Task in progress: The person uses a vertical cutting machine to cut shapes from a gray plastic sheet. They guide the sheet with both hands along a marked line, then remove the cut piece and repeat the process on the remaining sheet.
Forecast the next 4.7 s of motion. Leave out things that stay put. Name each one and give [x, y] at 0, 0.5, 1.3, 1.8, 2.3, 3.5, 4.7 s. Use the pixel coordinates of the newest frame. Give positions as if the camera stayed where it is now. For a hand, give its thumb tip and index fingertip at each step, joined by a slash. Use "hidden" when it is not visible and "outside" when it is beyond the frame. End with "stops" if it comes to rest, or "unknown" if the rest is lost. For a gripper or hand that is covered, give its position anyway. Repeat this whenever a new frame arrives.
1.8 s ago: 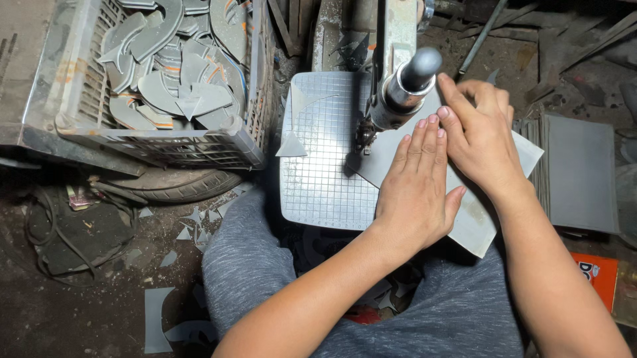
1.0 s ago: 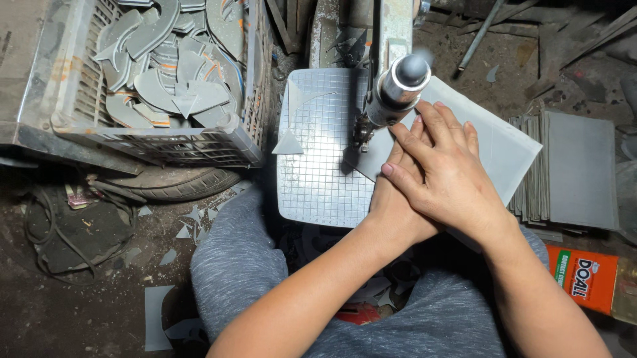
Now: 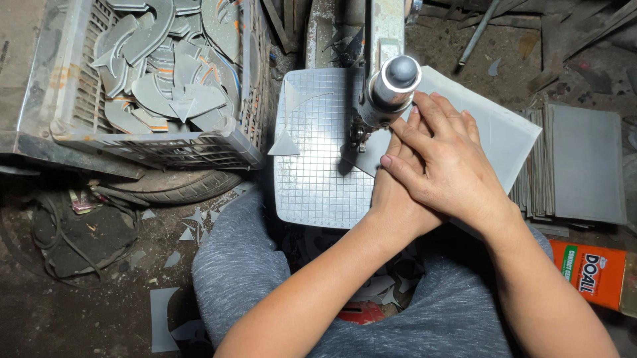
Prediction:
gray plastic sheet: [450, 153] [449, 150] [450, 147] [449, 144] [448, 142] [448, 135] [441, 188]
left hand: [468, 179]/[458, 115] [470, 177]/[458, 114] [470, 169]/[460, 105] [470, 169]/[457, 103] [467, 165]/[456, 105] [466, 158]/[453, 100] [447, 219]/[442, 150]
right hand: [385, 163]/[393, 123] [385, 160]/[392, 119] [386, 155]/[396, 122] [386, 153]/[400, 115] [387, 149]/[400, 112] [390, 140]/[396, 104] [454, 140]/[474, 99]

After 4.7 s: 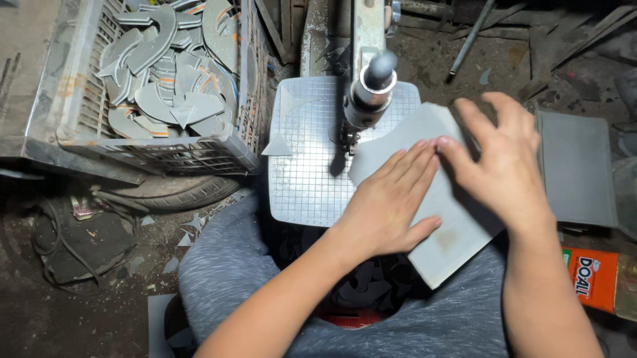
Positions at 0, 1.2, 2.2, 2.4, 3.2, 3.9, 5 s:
gray plastic sheet: [433, 191] [382, 244] [362, 242] [362, 242] [358, 242] [357, 240] [353, 237]
left hand: [439, 220]/[432, 154] [352, 221]/[355, 187] [348, 206]/[338, 171] [361, 217]/[340, 172] [360, 218]/[340, 173] [366, 223]/[341, 172] [359, 214]/[340, 163]
right hand: [444, 145]/[462, 106] [362, 232]/[359, 187] [369, 215]/[360, 184] [370, 216]/[361, 185] [368, 215]/[359, 184] [367, 207]/[360, 181] [366, 203]/[361, 178]

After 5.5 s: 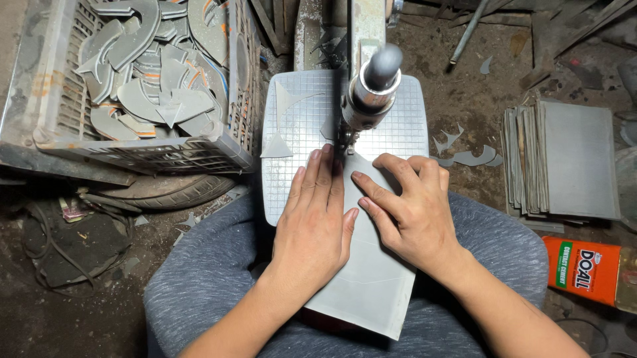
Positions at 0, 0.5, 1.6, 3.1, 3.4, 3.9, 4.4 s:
gray plastic sheet: [348, 240] [348, 238] [347, 235] [337, 232] [333, 232] [330, 231] [324, 229]
left hand: [354, 212]/[335, 160] [354, 211]/[335, 160] [354, 207]/[334, 155] [358, 214]/[323, 164] [355, 216]/[325, 166] [352, 214]/[321, 163] [346, 207]/[321, 156]
right hand: [362, 202]/[355, 177] [363, 201]/[356, 177] [362, 195]/[361, 167] [363, 198]/[360, 168] [360, 196]/[358, 168] [358, 195]/[356, 167] [359, 197]/[361, 165]

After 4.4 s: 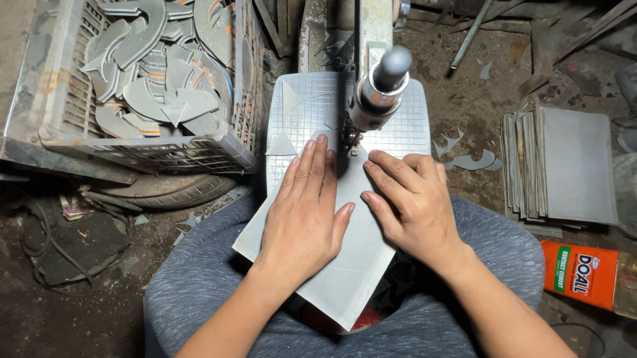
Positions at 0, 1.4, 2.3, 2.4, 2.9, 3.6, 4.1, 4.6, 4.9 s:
gray plastic sheet: [329, 227] [324, 217] [313, 209] [312, 209] [311, 207] [307, 200] [303, 195] [301, 190] [299, 185]
left hand: [352, 206]/[328, 155] [353, 196]/[321, 149] [350, 195]/[322, 144] [350, 195]/[322, 143] [348, 191]/[319, 142] [342, 186]/[322, 136] [358, 206]/[324, 156] [356, 202]/[325, 152] [353, 201]/[325, 150]
right hand: [365, 196]/[368, 164] [364, 184]/[367, 159] [365, 195]/[365, 162] [364, 195]/[364, 162] [368, 198]/[369, 162] [370, 244]/[374, 168] [366, 241]/[373, 167] [361, 240]/[371, 166] [358, 239]/[370, 166]

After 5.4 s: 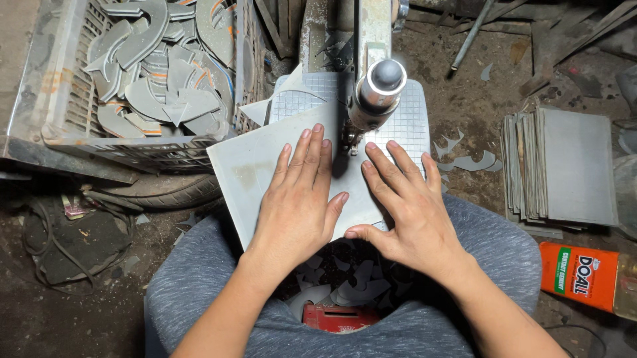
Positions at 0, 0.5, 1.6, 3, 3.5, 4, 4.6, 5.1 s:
gray plastic sheet: [295, 177] [291, 177] [292, 163] [295, 148] [296, 140] [296, 136] [296, 127] [299, 122]
left hand: [345, 196]/[323, 142] [347, 196]/[318, 150] [335, 184]/[321, 134] [343, 174]/[314, 129] [339, 171]/[318, 125] [339, 173]/[314, 127] [345, 174]/[314, 126] [343, 170]/[318, 120]
right hand: [346, 238]/[367, 164] [353, 230]/[363, 164] [347, 221]/[364, 161] [348, 216]/[371, 153] [351, 214]/[371, 155] [363, 193]/[380, 135] stops

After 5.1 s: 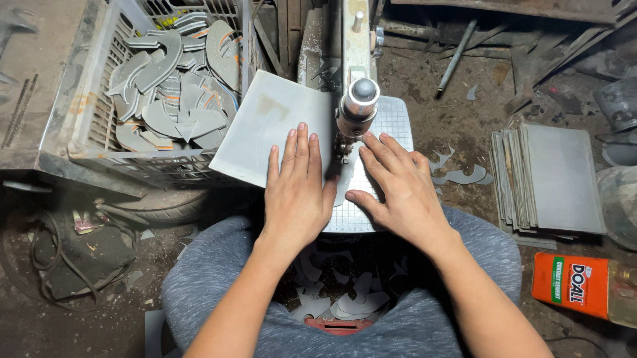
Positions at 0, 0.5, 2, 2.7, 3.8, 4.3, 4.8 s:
gray plastic sheet: [294, 137] [295, 132] [309, 112] [311, 106] [321, 102] [332, 101] [345, 98]
left hand: [334, 180]/[310, 135] [327, 177]/[312, 131] [323, 147]/[321, 106] [313, 129]/[316, 98] [303, 176]/[310, 144] [297, 168]/[313, 138] [300, 157]/[316, 130]
right hand: [349, 198]/[365, 148] [351, 196]/[364, 150] [358, 193]/[364, 152] stops

